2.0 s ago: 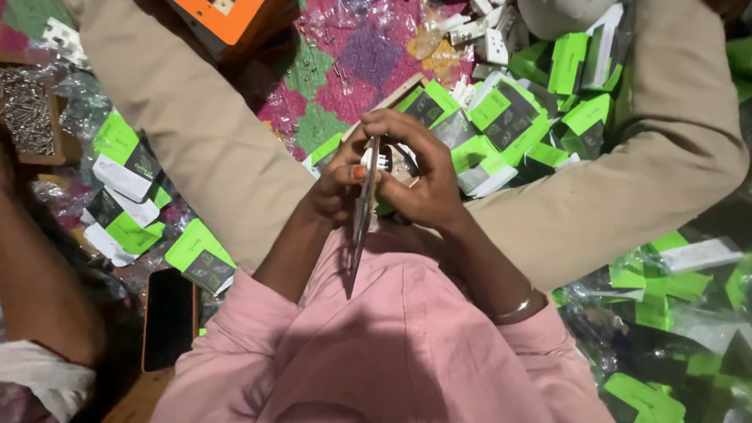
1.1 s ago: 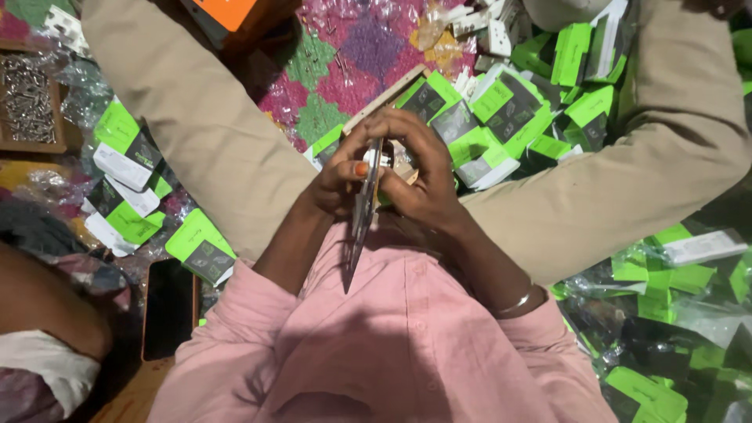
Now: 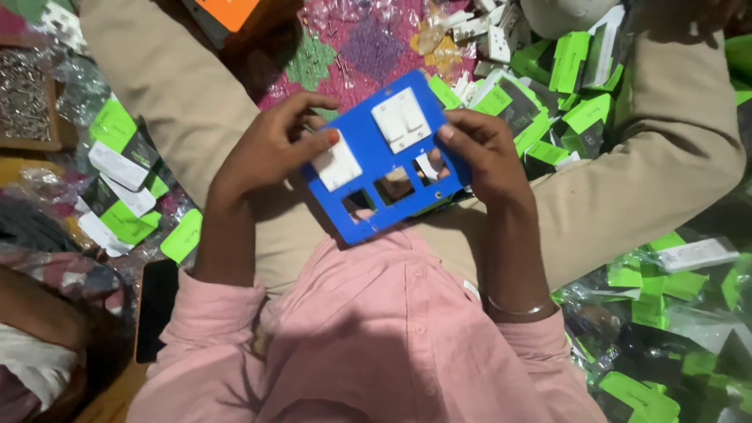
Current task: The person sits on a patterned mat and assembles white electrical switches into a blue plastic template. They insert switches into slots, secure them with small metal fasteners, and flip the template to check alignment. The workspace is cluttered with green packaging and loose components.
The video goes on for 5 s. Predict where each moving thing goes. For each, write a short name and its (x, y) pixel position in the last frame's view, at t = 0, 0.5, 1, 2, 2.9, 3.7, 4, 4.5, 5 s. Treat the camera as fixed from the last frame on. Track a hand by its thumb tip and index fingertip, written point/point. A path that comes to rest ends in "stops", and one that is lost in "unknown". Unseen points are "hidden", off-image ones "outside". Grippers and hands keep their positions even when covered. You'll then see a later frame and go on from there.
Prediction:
blue switch plate with white switches: (378, 156) (399, 100) (361, 77) (320, 79) (322, 76) (322, 76) (357, 86) (378, 90) (391, 111)
white five-pin socket: (497, 45) hidden hidden hidden hidden (520, 4) (454, 77) (412, 143) (422, 129)
left hand: (336, 146)/(333, 114) (325, 70)/(350, 67) (284, 69)/(337, 62) (226, 83)/(285, 64) (225, 82)/(286, 56) (256, 81)/(295, 68) (298, 98)/(330, 79) (304, 113)/(352, 81) (322, 104)/(374, 97)
right hand: (444, 133)/(431, 128) (459, 93)/(451, 90) (461, 78)/(449, 73) (468, 54)/(473, 38) (468, 49)/(475, 30) (540, 3)/outside (475, 95)/(495, 95) (400, 170)/(419, 176) (441, 148)/(453, 136)

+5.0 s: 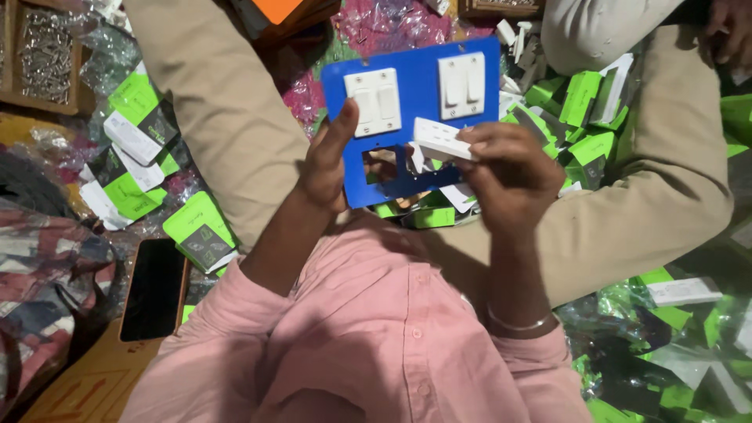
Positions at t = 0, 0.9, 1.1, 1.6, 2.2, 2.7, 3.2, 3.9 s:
blue switch plate with white switches: (411, 121) (431, 148) (430, 146) (433, 134) (433, 130) (433, 128) (433, 129) (369, 103)
white five-pin socket: (444, 141) (394, 183) (396, 182) (398, 172) (399, 171) (397, 170) (398, 170) (349, 147)
left hand: (347, 104)/(395, 105) (387, 123)/(410, 123) (380, 120)/(409, 118) (389, 164)/(400, 122) (391, 158)/(394, 121) (394, 161)/(399, 127) (395, 165)/(403, 125) (346, 145)/(339, 100)
right hand: (457, 162)/(471, 151) (395, 212)/(399, 179) (399, 211)/(402, 176) (407, 198)/(410, 166) (431, 170)/(529, 88) (416, 179)/(505, 91) (416, 179)/(503, 92) (495, 19)/(500, 17)

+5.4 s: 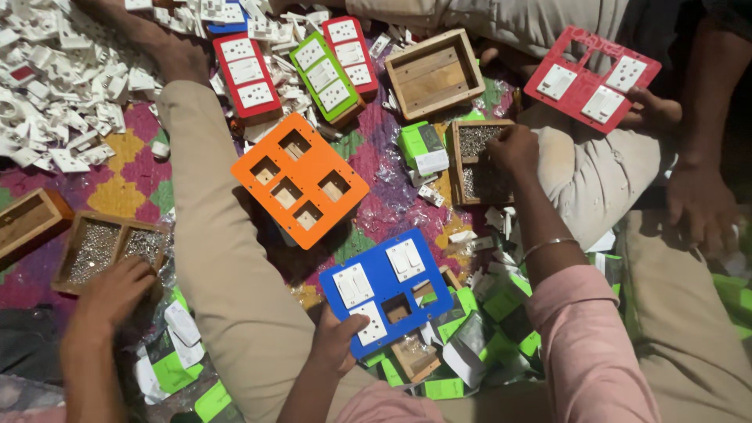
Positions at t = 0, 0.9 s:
right hand: (490, 139)/(496, 137) (455, 280)/(455, 271)

